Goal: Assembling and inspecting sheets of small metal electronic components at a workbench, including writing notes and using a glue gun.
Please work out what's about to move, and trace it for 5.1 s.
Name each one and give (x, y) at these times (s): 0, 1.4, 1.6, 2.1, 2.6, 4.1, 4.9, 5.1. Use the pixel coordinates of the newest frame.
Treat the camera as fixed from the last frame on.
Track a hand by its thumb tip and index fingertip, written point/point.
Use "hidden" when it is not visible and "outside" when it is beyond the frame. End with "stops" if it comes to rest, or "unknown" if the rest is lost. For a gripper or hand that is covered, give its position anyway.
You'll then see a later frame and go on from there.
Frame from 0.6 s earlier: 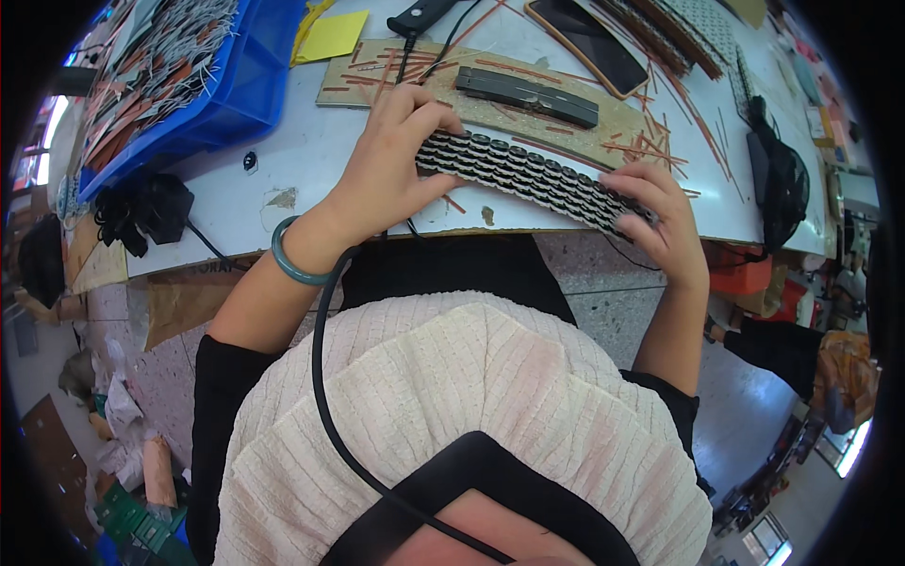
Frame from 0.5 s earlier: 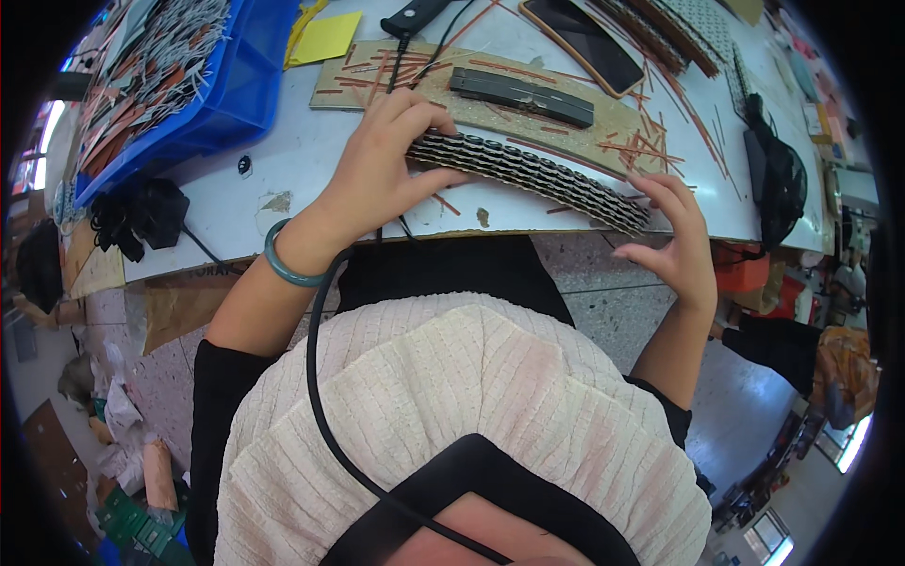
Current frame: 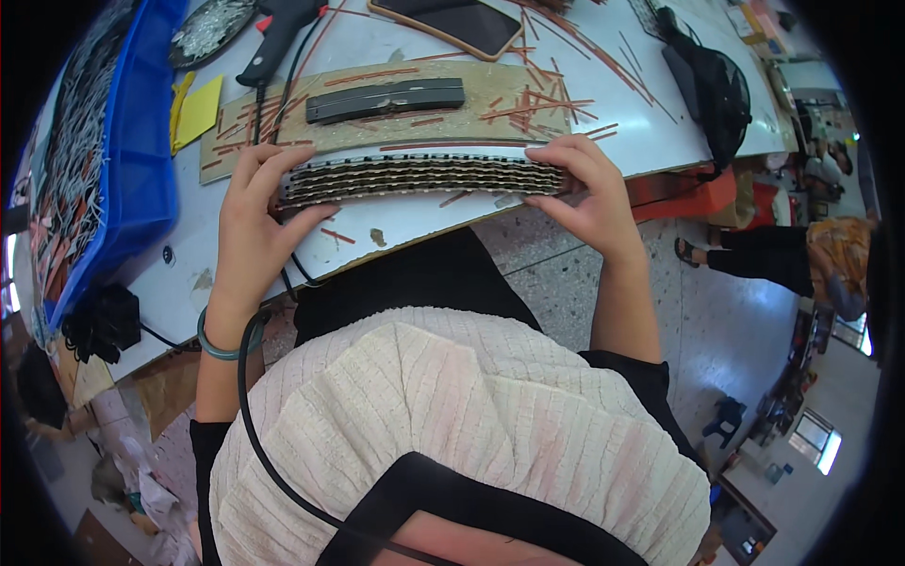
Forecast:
stack of narrow circuit board strips: (421, 174) (434, 169) (443, 166) (351, 94) (348, 114) hidden hidden hidden
large white circuit board sheet with orange edges: outside outside outside outside outside outside outside (391, 11)
left hand: (321, 207)/(309, 154) (419, 193)/(437, 148) (416, 184)/(447, 140) (323, 92)/(401, 97) (310, 87)/(359, 117) (332, 93)/(390, 93) (327, 109)/(375, 98) (197, 70)/(294, 27)
right hand: (538, 199)/(537, 154) (535, 194)/(541, 154) (538, 194)/(543, 151) outside outside unknown

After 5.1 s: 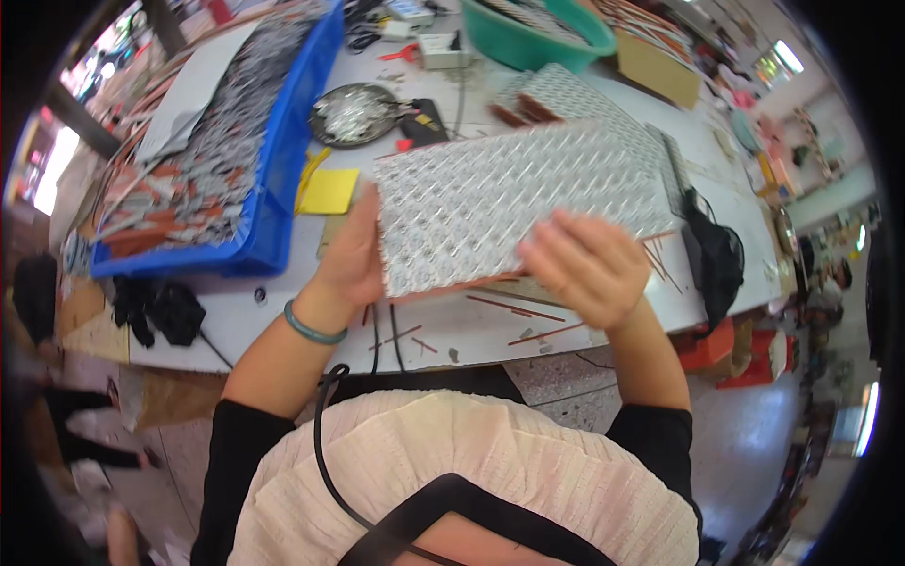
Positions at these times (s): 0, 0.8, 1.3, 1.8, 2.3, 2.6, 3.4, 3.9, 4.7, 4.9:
large white circuit board sheet with orange edges: (520, 202) (476, 191) (482, 199) (482, 206) (485, 209) (484, 211) (476, 196) stops
left hand: (377, 175)/(445, 176) (321, 171)/(400, 156) (315, 174)/(394, 154) (320, 168)/(386, 152) (327, 167)/(386, 153) (329, 167)/(388, 156) (323, 170)/(392, 151) (335, 166)/(398, 148) unknown
right hand: (536, 266)/(535, 244) (618, 150)/(578, 134) (624, 156)/(585, 133) (619, 161)/(587, 142) (616, 161)/(587, 144) (615, 161)/(589, 143) (620, 155)/(585, 134) (612, 152)/(572, 132) (603, 151)/(574, 141) (604, 150)/(574, 140)

